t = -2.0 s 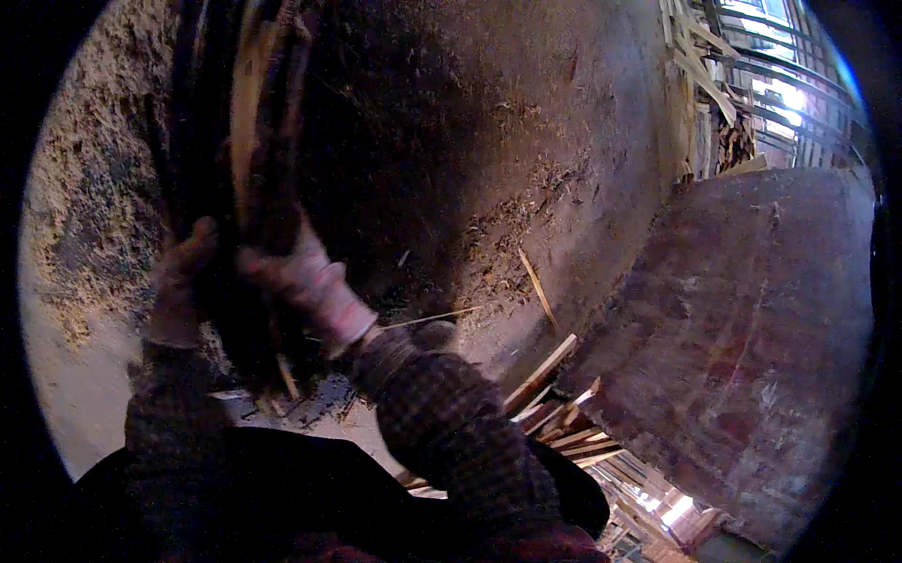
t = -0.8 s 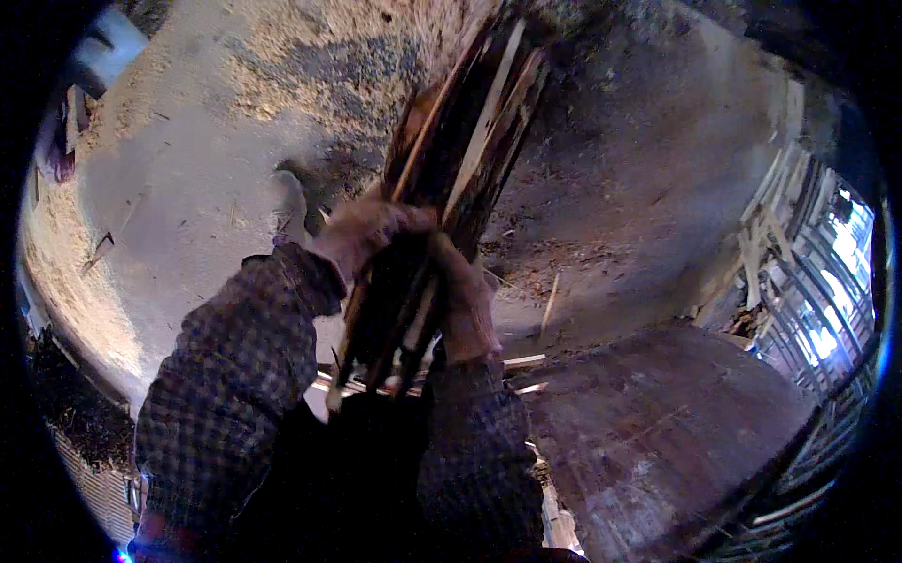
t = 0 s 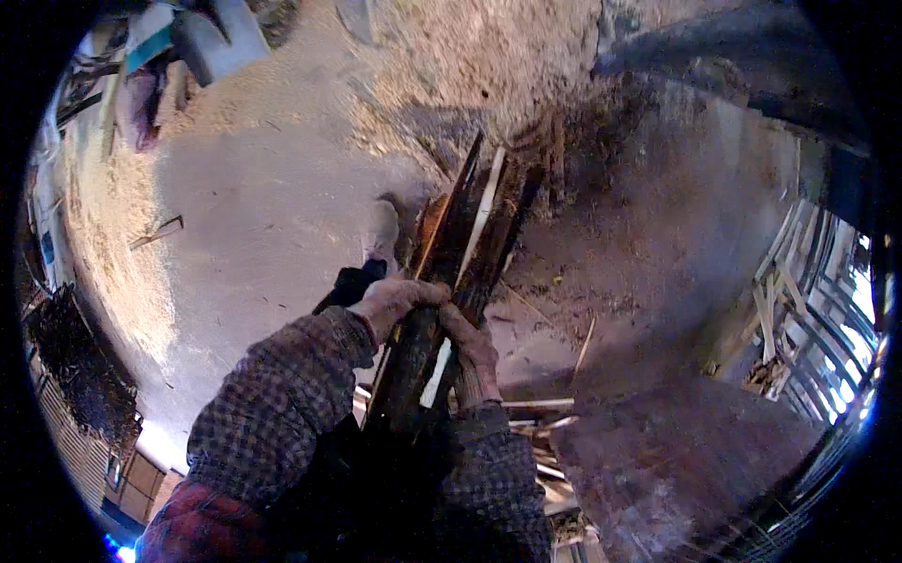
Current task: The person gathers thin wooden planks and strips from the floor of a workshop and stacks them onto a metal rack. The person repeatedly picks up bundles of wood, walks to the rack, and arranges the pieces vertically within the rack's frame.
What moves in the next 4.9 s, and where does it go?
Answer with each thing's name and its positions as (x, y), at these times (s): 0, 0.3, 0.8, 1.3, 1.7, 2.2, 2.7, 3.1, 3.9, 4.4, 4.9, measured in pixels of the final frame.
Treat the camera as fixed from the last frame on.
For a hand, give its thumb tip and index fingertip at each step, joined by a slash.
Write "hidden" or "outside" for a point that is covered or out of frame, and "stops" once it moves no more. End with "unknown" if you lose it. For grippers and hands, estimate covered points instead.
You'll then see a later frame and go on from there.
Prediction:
bundle of dark bark-covered strips: (448, 281) (467, 205) hidden hidden (108, 422) (139, 462) (99, 420) (99, 408) (64, 388) (63, 406) (93, 449)
left hand: (441, 287)/(443, 289) (403, 358)/(435, 321) unknown
right hand: (448, 309)/(444, 302) (477, 377)/(490, 265) unknown

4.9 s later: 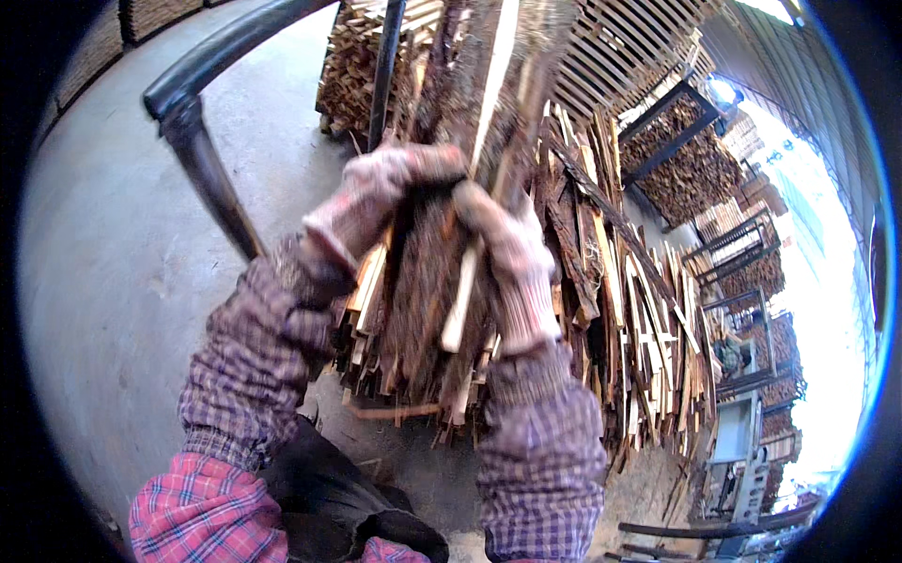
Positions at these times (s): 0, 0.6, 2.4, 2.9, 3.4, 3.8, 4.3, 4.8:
bundle of dark bark-covered strips: (451, 197) (430, 192) (427, 206) stops
long dark bark strip: (613, 218) (613, 218) (613, 218) (586, 178) (657, 172) (439, 141) hidden hidden
rough bark-edged wood piece: hidden hidden hidden hidden hidden (349, 188) (359, 206) (389, 166)
left hand: (425, 164)/(454, 156) (444, 191)/(402, 178) (402, 168)/(401, 162) (367, 171)/(361, 178) (372, 173)/(374, 171) (345, 223)/(353, 211) (337, 244)/(342, 235) (359, 226)/(387, 214)
right hand: (466, 194)/(477, 175) (446, 212)/(478, 223) (660, 309)/(705, 286) (633, 265)/(644, 239) (612, 280)/(628, 266) (411, 198)/(443, 189) (370, 228)/(396, 223) (401, 466)/(421, 451)

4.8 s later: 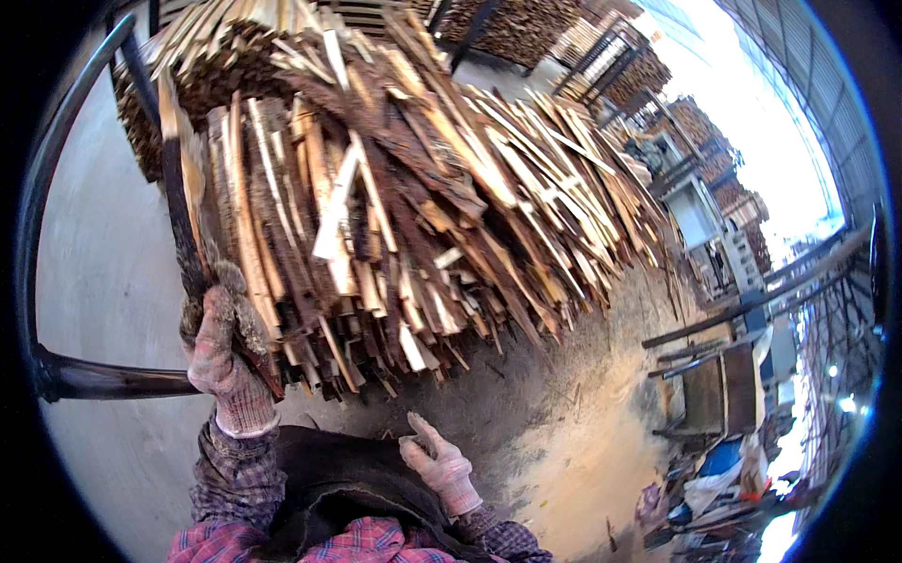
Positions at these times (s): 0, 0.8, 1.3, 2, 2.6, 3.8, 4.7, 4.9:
rough bark-edged wood piece: (197, 239) (692, 284) hidden hidden hidden hidden hidden hidden
short orange wooden stick: hidden (604, 327) (604, 327) (604, 327) (604, 327) (642, 344) (673, 309) (663, 297)
left hand: (212, 308)/(226, 278) (693, 299)/(693, 283) (607, 379)/(602, 361) (651, 327)/(644, 316) (647, 299)/(640, 296) (660, 296)/(655, 295) (667, 260)/(663, 258) (672, 273)/(669, 272)
right hand: (407, 447)/(414, 422) (589, 476)/(594, 469) (616, 424)/(617, 422) (655, 350)/(651, 356) (639, 338)/(639, 346) (646, 350)/(643, 359) (676, 315)/(674, 320) (668, 312)/(667, 314)

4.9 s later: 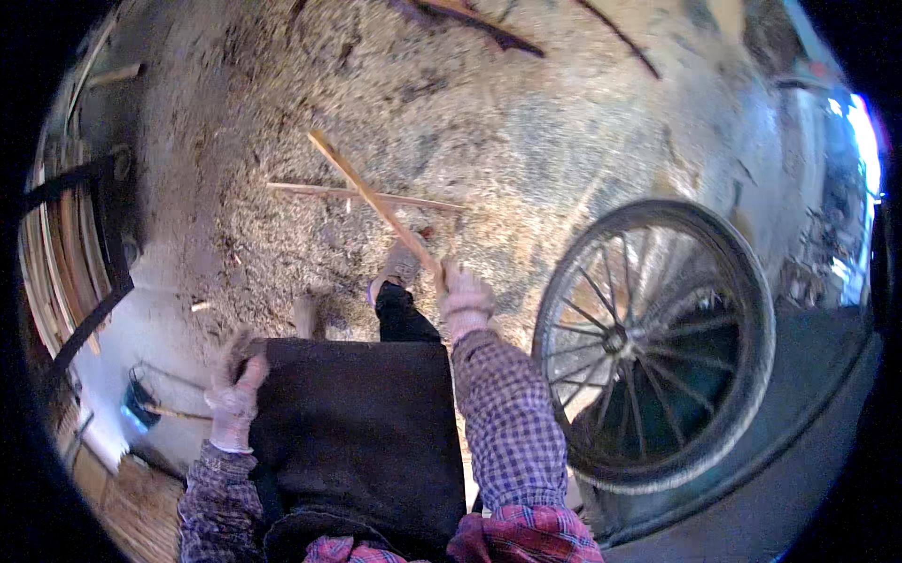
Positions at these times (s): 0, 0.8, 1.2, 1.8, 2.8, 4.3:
short orange wooden stick: (374, 201) (427, 176) (533, 58) outside outside hidden
thin brown wooden stick: (366, 197) (401, 186) (500, 65) outside outside hidden
dark bark-edged slat: (479, 24) (479, 24) (479, 24) (479, 24) outside hidden
thin dark bark stick: (620, 38) (620, 38) (620, 38) (620, 38) (620, 38) outside
left hand: (256, 363)/(245, 335) (286, 272)/(278, 254) (318, 70)/(299, 70) outside outside (426, 3)/(419, 12)
right hand: (440, 276)/(451, 270) (475, 262)/(491, 252) (556, 159)/(575, 164) (475, 42)/(498, 14) (474, 31)/(496, 5) (604, 33)/(613, 32)

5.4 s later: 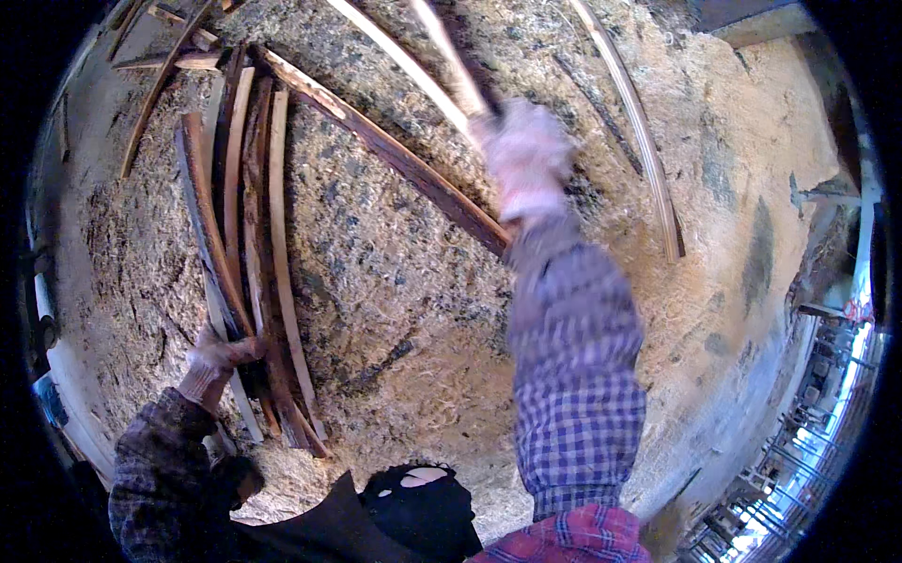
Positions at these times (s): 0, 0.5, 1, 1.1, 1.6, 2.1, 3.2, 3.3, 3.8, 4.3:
bundle of pale and brown wood strips: (242, 260) (242, 264) (255, 265) (258, 272) (293, 276) (324, 299) (150, 237) (168, 230) (158, 230) (152, 264)
pale wooden strip: (402, 63) (374, 240) (374, 240) (368, 225) hidden hidden hidden hidden hidden hidden
long pale wooden slat: (637, 120) (646, 140) (464, 169) (381, 176) hidden hidden hidden hidden hidden hidden
reddish wooden plank: hidden hidden hidden hidden hidden hidden (132, 92) (132, 92) (132, 92) (303, 14)
left hand: (253, 337)/(240, 304) (249, 327)/(240, 303) (265, 336)/(249, 302) (267, 335)/(251, 302) (279, 323)/(274, 294) (282, 410)/(293, 394) (155, 277)/(172, 264) (172, 285)/(182, 271) (165, 278)/(167, 265) (158, 314)/(167, 314)
right hand: (470, 123)/(514, 118) (649, 188)/(699, 185) (485, 276)/(522, 250) (413, 285)/(470, 235) (313, 335)/(349, 288) (373, 357)/(350, 358) (166, 306)/(182, 237) (181, 293)/(203, 221) (167, 192)/(214, 135) (440, 88)/(450, 40)

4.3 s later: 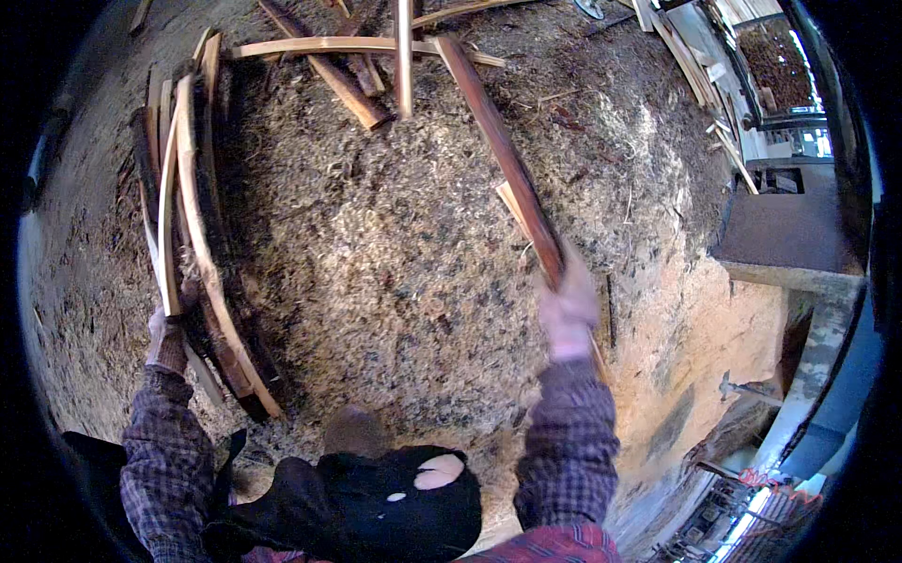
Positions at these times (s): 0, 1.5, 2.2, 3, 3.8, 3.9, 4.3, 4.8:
bundle of pale and brown wood strips: (190, 232) (230, 232) (212, 222) (219, 212) (218, 229) (214, 227) (226, 230) (225, 217)
reddish wooden plank: (505, 162) (316, 225) (151, 234) (157, 214) (165, 242) (157, 240) (172, 233) (170, 218)
light orange wooden strip: (519, 214) (318, 249) hidden hidden hidden hidden hidden hidden
tan wooden plank: (327, 68) (327, 68) (327, 68) (391, 48) (298, 202) (254, 195) (262, 213) (262, 213)
reddish bark slab: hidden hidden hidden hidden (317, 111) (286, 101) (298, 134) (337, 153)
left hand: (180, 291)/(186, 290) (212, 270)/(216, 262) (205, 264)/(197, 250) (202, 272)/(196, 255) (189, 260)/(197, 250) (195, 262)/(196, 248) (202, 282)/(195, 268) (207, 284)/(191, 268)
right hand: (546, 278)/(573, 245) (394, 373)/(419, 344) (248, 220)/(282, 133) (404, 107)/(452, 73) (304, 289)/(304, 262) (257, 245)/(272, 226) (308, 205)/(339, 201) (350, 54)/(375, 53)

